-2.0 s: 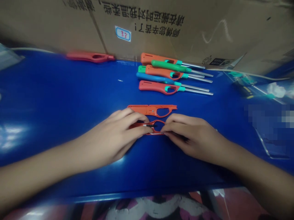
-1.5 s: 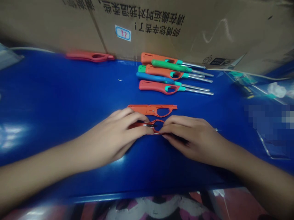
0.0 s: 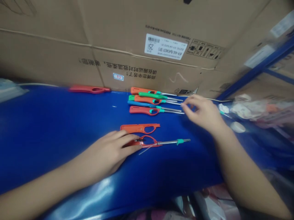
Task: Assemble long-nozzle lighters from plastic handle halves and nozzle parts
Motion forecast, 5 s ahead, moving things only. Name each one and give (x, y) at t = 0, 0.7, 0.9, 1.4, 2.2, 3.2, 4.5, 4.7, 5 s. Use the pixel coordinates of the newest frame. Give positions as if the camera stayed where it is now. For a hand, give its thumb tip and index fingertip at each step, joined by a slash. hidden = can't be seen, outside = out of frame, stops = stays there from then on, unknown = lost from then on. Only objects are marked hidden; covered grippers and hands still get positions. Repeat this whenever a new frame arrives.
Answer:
orange lighter body with metal nozzle: (148, 143) (148, 142) (147, 142) (147, 144) (147, 142) (144, 143) (141, 144) stops
teal plastic trigger: hidden (195, 98) (195, 95) (160, 126) (160, 132) (148, 140) (145, 142) stops
left hand: (128, 151)/(143, 147) (127, 152)/(143, 147) (127, 152)/(143, 147) (127, 153)/(143, 148) (129, 151)/(144, 146) (130, 151)/(144, 146) (134, 149)/(142, 143) (133, 149)/(141, 142) (134, 149)/(143, 140)
right hand: (183, 104)/(183, 108) (195, 100)/(198, 97) (197, 97)/(198, 98) (168, 127)/(168, 131) (166, 135)/(169, 137) (156, 142)/(154, 145) (153, 144)/(153, 148) (153, 144)/(153, 149) (156, 146)/(152, 149)

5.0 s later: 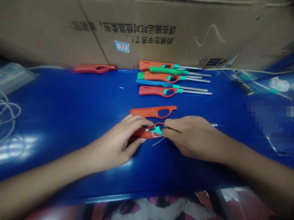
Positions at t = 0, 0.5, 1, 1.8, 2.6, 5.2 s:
left hand: (144, 137)/(155, 127) (141, 139)/(162, 130) (134, 143)/(158, 130) (135, 141)/(157, 134) (137, 139)/(157, 134) (141, 141)/(157, 135)
right hand: (171, 134)/(167, 137) (168, 132)/(166, 135) (173, 136)/(168, 133) (169, 138)/(166, 135) (171, 139)/(170, 138) (227, 64)/(237, 68)

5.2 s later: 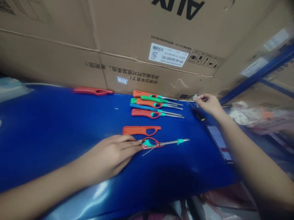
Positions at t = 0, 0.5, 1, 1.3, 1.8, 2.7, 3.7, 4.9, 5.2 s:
clear gas tank with valve: (197, 98) (143, 144) (141, 147) (138, 141) (137, 144) stops
left hand: (133, 154)/(146, 149) (141, 157)/(147, 141) (140, 153)/(147, 145) (136, 145)/(142, 140) (137, 147)/(140, 144) (136, 147)/(140, 143) (136, 148)/(140, 144) (138, 149)/(142, 143) (138, 148)/(142, 143)
right hand: (190, 101)/(195, 104) (141, 150)/(147, 143) (149, 148)/(145, 145) (150, 151)/(148, 139) (152, 148)/(151, 151) (150, 145)/(151, 146) (149, 143)/(149, 146) stops

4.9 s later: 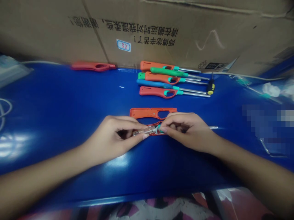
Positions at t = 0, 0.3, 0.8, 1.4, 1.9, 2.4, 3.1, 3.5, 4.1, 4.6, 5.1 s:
left hand: (147, 135)/(153, 129) (147, 135)/(153, 128) (147, 135)/(153, 128) (149, 136)/(156, 128) (148, 135)/(155, 128) (149, 134)/(155, 127) (148, 134)/(153, 127) (141, 135)/(150, 130) (140, 135)/(146, 131) (140, 136)/(146, 133) (139, 136)/(144, 135)
right hand: (161, 129)/(161, 132) (162, 128)/(161, 132) (162, 128)/(162, 132) (161, 129)/(160, 133) (162, 129)/(161, 132) (160, 126)/(161, 132) (161, 127)/(160, 131) (164, 123)/(161, 128) (164, 137)/(152, 129) stops

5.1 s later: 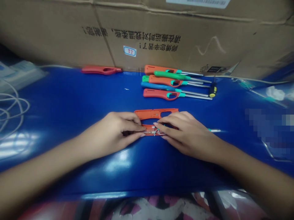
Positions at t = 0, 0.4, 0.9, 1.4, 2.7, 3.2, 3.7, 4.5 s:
orange lighter body with metal nozzle: (154, 130) (152, 131) (154, 131) (158, 130) (160, 129) (160, 129) (160, 129) (161, 132)
orange handle cover half: (155, 114) (155, 114) (155, 114) (155, 114) (155, 114) (155, 114) (156, 113) (156, 122)
left hand: (143, 135)/(147, 134) (144, 134)/(150, 132) (143, 134)/(148, 132) (145, 138)/(155, 132) (141, 136)/(162, 134) (143, 136)/(164, 134) (142, 136)/(162, 134) (144, 132)/(151, 118)
right hand: (165, 137)/(156, 129) (164, 144)/(153, 131) (169, 137)/(155, 127) (171, 135)/(170, 135) (177, 131)/(176, 134) (176, 130)/(174, 135) (181, 120)/(172, 120) (173, 117)/(172, 116)

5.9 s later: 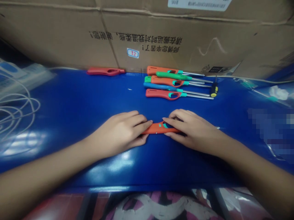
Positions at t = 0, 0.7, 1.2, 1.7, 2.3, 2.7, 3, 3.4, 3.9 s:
orange lighter body with metal nozzle: (157, 131) (159, 128) (158, 122) (156, 130) (156, 128) (156, 128) (157, 129) (157, 129) (154, 118)
orange handle cover half: (155, 127) (156, 126) (155, 123) (153, 128) (153, 127) (152, 127) (154, 127) (154, 128) (148, 116)
left hand: (148, 136)/(151, 125) (150, 133)/(151, 126) (150, 124)/(146, 129) (155, 135)/(159, 128) (150, 136)/(151, 132) (147, 134)/(151, 129) (146, 133)/(153, 129) (146, 133)/(150, 129) (140, 122)/(141, 118)
right hand: (168, 133)/(162, 121) (169, 131)/(168, 125) (171, 122)/(170, 120) (166, 134)/(159, 123) (169, 130)/(166, 124) (171, 129)/(169, 127) (170, 131)/(169, 126) (174, 128)/(172, 130) (186, 117)/(185, 113)

